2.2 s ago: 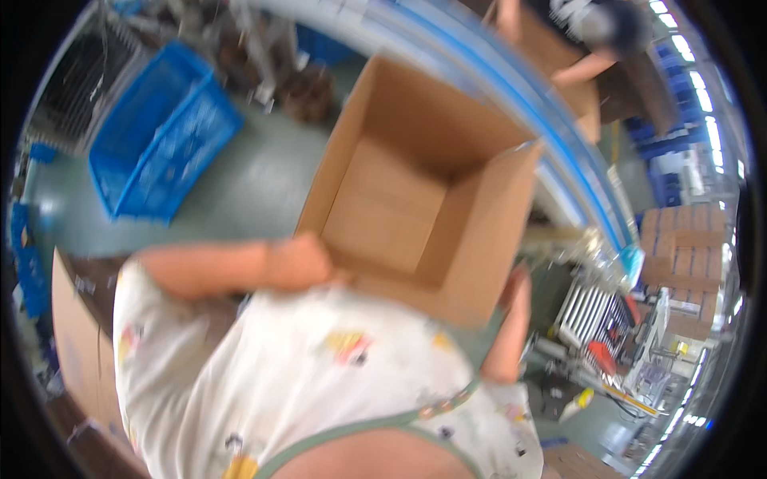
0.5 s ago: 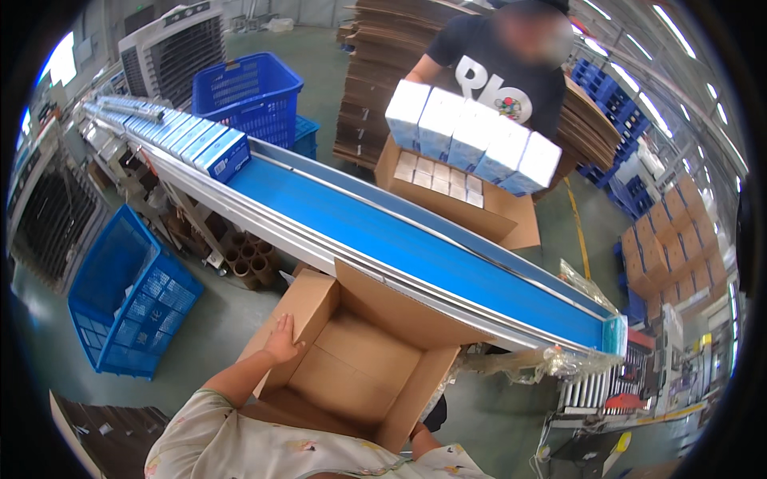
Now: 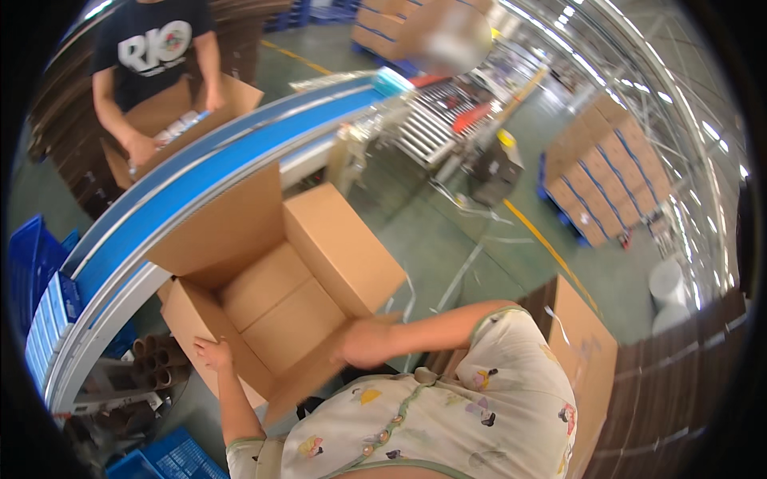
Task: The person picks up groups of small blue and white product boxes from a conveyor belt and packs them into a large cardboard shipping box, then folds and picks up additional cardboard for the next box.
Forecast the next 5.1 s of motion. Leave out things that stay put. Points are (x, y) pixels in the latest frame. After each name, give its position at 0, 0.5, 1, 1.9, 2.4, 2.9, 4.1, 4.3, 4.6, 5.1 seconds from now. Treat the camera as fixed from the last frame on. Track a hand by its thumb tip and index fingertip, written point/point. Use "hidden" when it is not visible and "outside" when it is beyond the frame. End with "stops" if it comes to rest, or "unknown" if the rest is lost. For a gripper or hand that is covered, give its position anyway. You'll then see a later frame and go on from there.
large cardboard shipping box: (273, 299) (287, 304) (281, 299) (282, 286) (273, 300) (274, 309) (267, 307) (258, 311) stops
row of five blue and white packs: (48, 317) (48, 317) (48, 317) (48, 317) (48, 317) (48, 317) (48, 317) (48, 317) (170, 199) (171, 204)
left hand: (221, 338)/(193, 338) (214, 330)/(198, 331) (232, 328)/(213, 323) (268, 295)/(252, 264) unknown
right hand: (353, 363)/(342, 357) (377, 394)/(358, 384) (351, 335)/(342, 327) (356, 321)/(349, 319) (347, 295)/(346, 286) (350, 291)/(347, 285) (345, 280)/(342, 273) (349, 285)/(351, 282) (341, 284)/(339, 281) (221, 174)/(232, 147)

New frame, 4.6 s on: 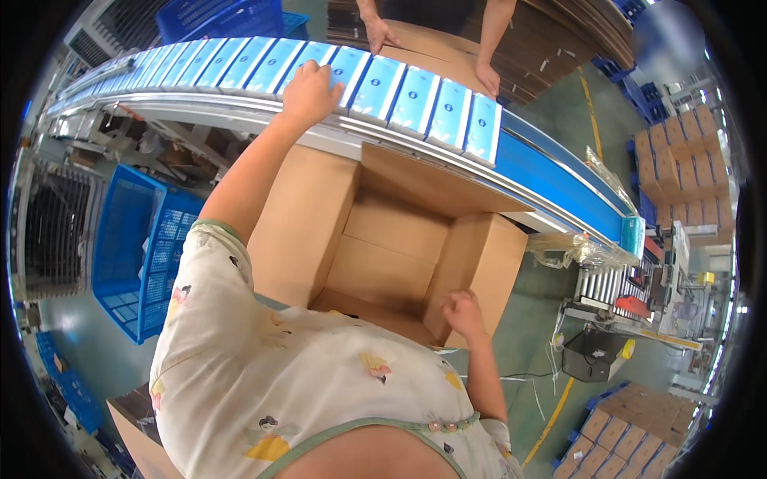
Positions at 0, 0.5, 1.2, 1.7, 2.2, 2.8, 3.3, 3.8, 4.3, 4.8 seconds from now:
row of five blue and white packs: (415, 99) (414, 107) (392, 270) (361, 296) (369, 294) stops
row of five blue and white packs: (222, 65) (222, 65) (222, 65) (222, 65) (373, 91) (423, 172) (379, 266) stops
row of five blue and white packs: (138, 69) (138, 69) (138, 69) (138, 69) (138, 69) (138, 69) (138, 69) (138, 69) (319, 82) (403, 103)
left hand: (341, 85)/(327, 68) (356, 99)/(329, 63) (324, 261)/(304, 203) (338, 241)/(343, 255) (314, 68)/(287, 54) (352, 149)/(316, 81) (360, 250)/(339, 235) (385, 236)/(381, 235) (256, 59)/(244, 58) (363, 84)/(329, 68)
right hand: (447, 305)/(447, 300) (477, 139)/(503, 127) (446, 301)/(477, 275) (391, 293)/(397, 286) (482, 154)/(499, 135) (524, 205)/(555, 189) (410, 265)/(423, 267) (399, 255)/(400, 248) (413, 263)/(411, 253) (456, 119)/(474, 119)

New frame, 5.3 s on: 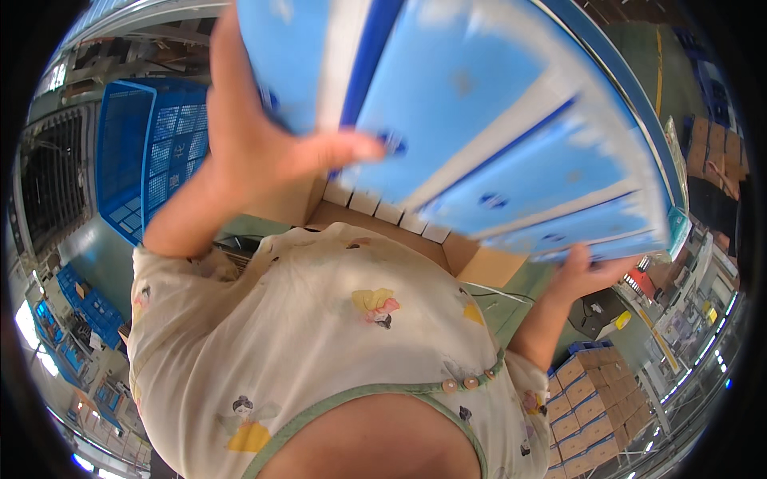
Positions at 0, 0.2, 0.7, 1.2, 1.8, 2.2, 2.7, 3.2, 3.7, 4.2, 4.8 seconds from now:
row of five blue and white packs: (503, 156) (454, 178) (419, 139) (420, 142) stops
row of five blue and white packs: hidden hidden hidden hidden outside outside (446, 187) (439, 119) (444, 110) stops
left hand: (374, 152)/outside (392, 170)/(335, 83) (421, 108)/(405, 111) outside outside outside (368, 164)/(337, 80) (399, 110)/(401, 82) (403, 129)/(411, 104) unknown
right hand: (579, 237)/(636, 223) (504, 216)/(546, 200) (449, 126)/(455, 119) (452, 140)/(453, 130) (558, 158)/(564, 137) (559, 32)/(568, 35) (497, 223)/(533, 204) (458, 149)/(474, 124) (457, 140)/(473, 118) (449, 166)/(447, 153) (533, 16)/(575, 30)

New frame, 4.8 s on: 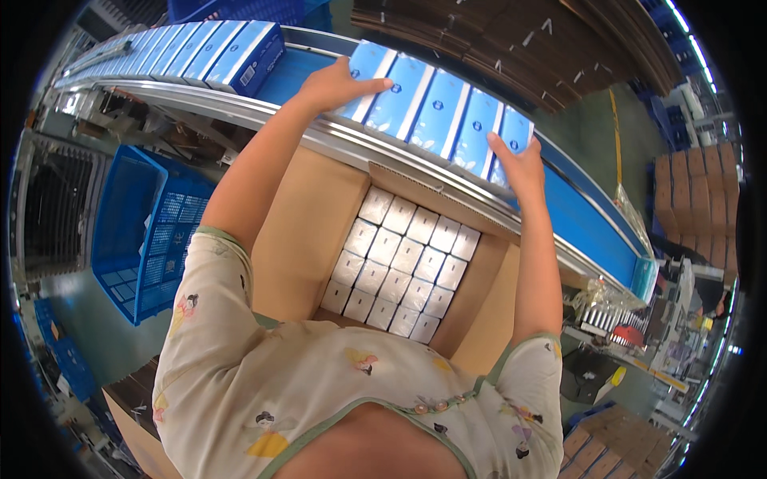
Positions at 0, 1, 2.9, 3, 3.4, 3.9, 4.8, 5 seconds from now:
row of five blue and white packs: (439, 114) (385, 323) hidden hidden (381, 329) stops
row of five blue and white packs: (192, 51) hidden (393, 311) (386, 309) (394, 302) stops
row of five blue and white packs: hidden hidden (201, 51) (201, 51) (201, 51) (201, 51) (396, 77) (438, 236)
left hand: (388, 86)/(350, 67) (378, 292)/(360, 291) (356, 266)/(343, 239) (357, 259)/(342, 240) (393, 270)/(387, 254) (235, 66)/(234, 63) (333, 69)/(298, 25) (341, 209)/(284, 114)
right hand: (489, 137)/(525, 135) (421, 292)/(426, 294) (432, 302)/(445, 297) (432, 296)/(443, 294) (424, 276)/(428, 277) (438, 286)/(444, 280) (485, 123)/(512, 119) (522, 269)/(583, 246)

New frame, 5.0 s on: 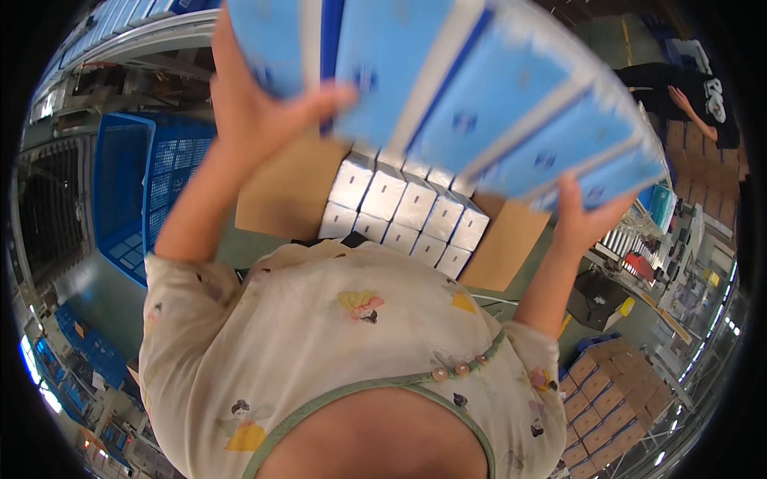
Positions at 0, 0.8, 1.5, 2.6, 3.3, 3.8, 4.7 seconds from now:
row of five blue and white packs: (473, 102) (432, 162) (436, 170) stops
row of five blue and white packs: hidden hidden outside (483, 161) (453, 129) stops
left hand: (348, 90)/outside (361, 50)/(364, 49) outside (396, 121)/(337, 2) (356, 88)/(349, 90) (378, 146)/(355, 151) (387, 153)/(357, 155)
right hand: (557, 164)/(617, 150) (435, 157)/(441, 143) (462, 161)/(464, 142) (555, 197)/(604, 191) (537, 171)/(542, 166) (461, 199)/(484, 178) (450, 239)/(461, 223)

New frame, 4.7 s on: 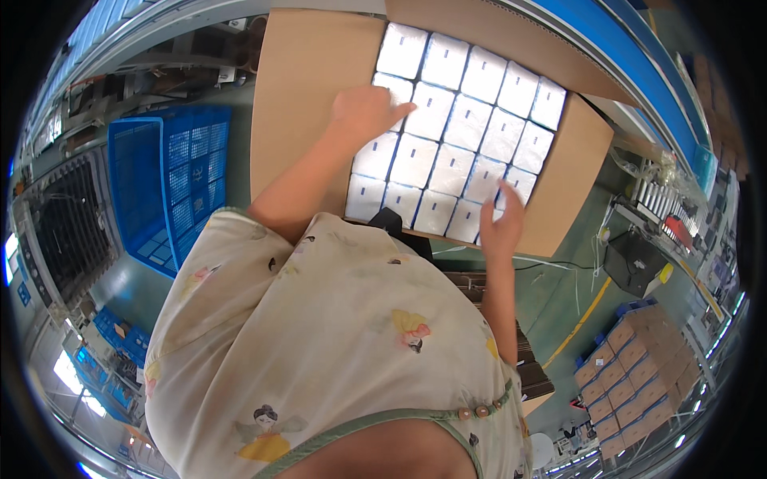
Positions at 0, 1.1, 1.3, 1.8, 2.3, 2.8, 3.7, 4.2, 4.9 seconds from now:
large cardboard shipping box: (449, 138) (449, 138) (449, 138) (449, 138) (449, 138) (447, 139) (448, 130) (482, 119) (430, 121)
single blue and white pack: (391, 98) (383, 90) (374, 94) (106, 180) hidden hidden hidden hidden hidden
single blue and white pack: hidden hidden outside outside (393, 118) (388, 105) hidden hidden hidden
left hand: (410, 108)/(376, 114) (390, 99)/(383, 99) (367, 100)/(358, 105) (130, 180)/(138, 179) (271, 161)/(265, 150) (274, 146)/(264, 130) (499, 163)/(489, 132) (477, 195)/(491, 138) outside
right hand: (490, 201)/(501, 183) (473, 267)/(474, 256) (521, 185)/(524, 165) outside (399, 106)/(418, 97) (461, 261)/(457, 258) (537, 257)/(521, 227) (582, 246)/(587, 237) (451, 175)/(465, 145)

